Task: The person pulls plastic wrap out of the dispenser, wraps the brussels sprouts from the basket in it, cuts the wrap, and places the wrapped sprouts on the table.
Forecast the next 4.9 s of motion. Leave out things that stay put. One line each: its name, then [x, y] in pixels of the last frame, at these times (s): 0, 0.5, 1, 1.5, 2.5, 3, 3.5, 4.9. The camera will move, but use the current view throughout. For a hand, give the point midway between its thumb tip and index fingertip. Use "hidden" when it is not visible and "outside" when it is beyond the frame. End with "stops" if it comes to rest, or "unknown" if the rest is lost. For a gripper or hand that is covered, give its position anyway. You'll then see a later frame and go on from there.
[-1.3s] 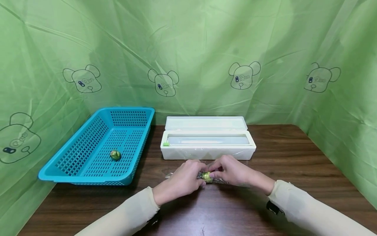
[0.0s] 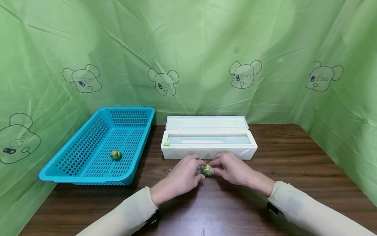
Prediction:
sheet of clear plastic wrap: [207, 168] [208, 166] [210, 166] [210, 166] [209, 166] [208, 166] [208, 167] [200, 167]
left hand: [205, 173] [205, 172] [205, 170] [203, 170] [201, 172] [194, 166] [175, 156] [166, 143]
right hand: [208, 172] [208, 168] [215, 170] [215, 173] [212, 174] [221, 162] [213, 155] [163, 144]

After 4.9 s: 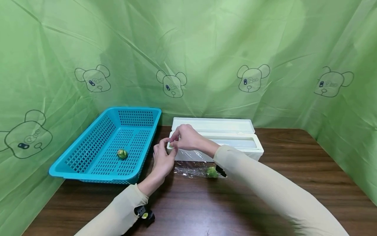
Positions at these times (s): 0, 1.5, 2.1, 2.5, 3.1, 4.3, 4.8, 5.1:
green slide cutter of the wrap dispenser: hidden [169, 146] [173, 145] [180, 146] [182, 146] [202, 146] [206, 147] [211, 146]
right hand: [169, 145] [169, 147] [171, 148] [179, 148] [180, 148] [201, 148] [205, 148] [210, 148]

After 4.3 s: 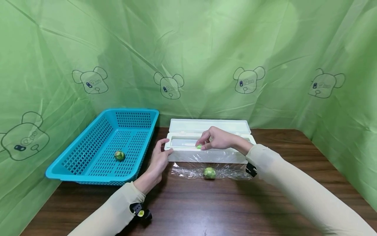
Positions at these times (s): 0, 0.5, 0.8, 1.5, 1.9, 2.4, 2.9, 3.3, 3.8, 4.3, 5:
sheet of clear plastic wrap: [210, 169] [210, 169] [210, 169] [210, 169] [210, 169] [210, 169] [210, 169] [210, 169] [210, 169] [210, 169] [216, 163]
green slide cutter of the wrap dispenser: [199, 147] [203, 147] [208, 147] [222, 147] [233, 148] [242, 147] [250, 148] [253, 148] stops
left hand: [168, 145] [168, 145] [168, 145] [168, 145] [168, 145] [168, 145] [168, 145] [168, 145] [168, 145] [169, 145] [175, 149]
right hand: [198, 149] [202, 149] [207, 149] [220, 149] [232, 149] [242, 150] [250, 150] [253, 150] [253, 148] [251, 152] [250, 153]

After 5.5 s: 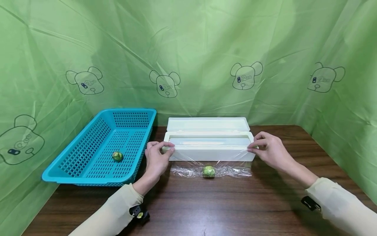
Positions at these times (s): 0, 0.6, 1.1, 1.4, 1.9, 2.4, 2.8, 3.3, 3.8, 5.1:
sheet of clear plastic wrap: [211, 165] [211, 166] [211, 167] [211, 168] [211, 169] [212, 171] [212, 172] stops
left hand: [172, 149] [173, 153] [173, 156] [172, 155] [172, 156] [172, 159] [172, 161] [175, 166] [176, 168] [203, 173]
right hand: [250, 151] [250, 156] [250, 159] [248, 158] [250, 160] [250, 165] [248, 167] [248, 172] [247, 176] [219, 176]

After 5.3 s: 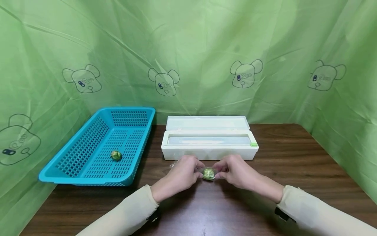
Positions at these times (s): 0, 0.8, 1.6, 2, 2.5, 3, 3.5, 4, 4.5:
brussels sprout: [209, 174] [209, 175] [207, 176] [207, 176] [206, 178] [208, 181] [211, 183] stops
sheet of clear plastic wrap: [209, 174] [209, 175] [207, 176] [207, 176] [209, 182] [211, 188] [213, 190] stops
left hand: [203, 173] [202, 176] [201, 176] [201, 176] [203, 180] [208, 187] [211, 188] [213, 192] [214, 191]
right hand: [213, 176] [212, 178] [211, 182] [212, 183] [212, 188] [212, 197] [216, 202] [220, 202] [220, 225]

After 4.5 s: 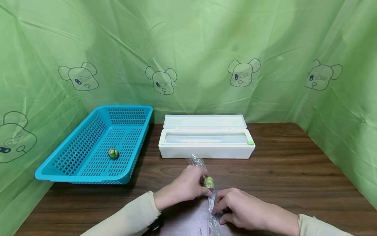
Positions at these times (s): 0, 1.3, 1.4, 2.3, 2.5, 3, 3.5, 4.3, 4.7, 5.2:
sheet of clear plastic wrap: [210, 190] [207, 178] [207, 178] [204, 178] [205, 179] [206, 179] [207, 179] [209, 178] [209, 177] [208, 181]
left hand: [210, 190] [208, 190] [208, 190] [205, 182] [207, 187] [209, 189] [210, 190] [210, 187] [210, 184] [208, 182]
right hand: [216, 223] [208, 177] [207, 175] [203, 177] [204, 177] [205, 175] [207, 175] [208, 167] [209, 172] [209, 176]

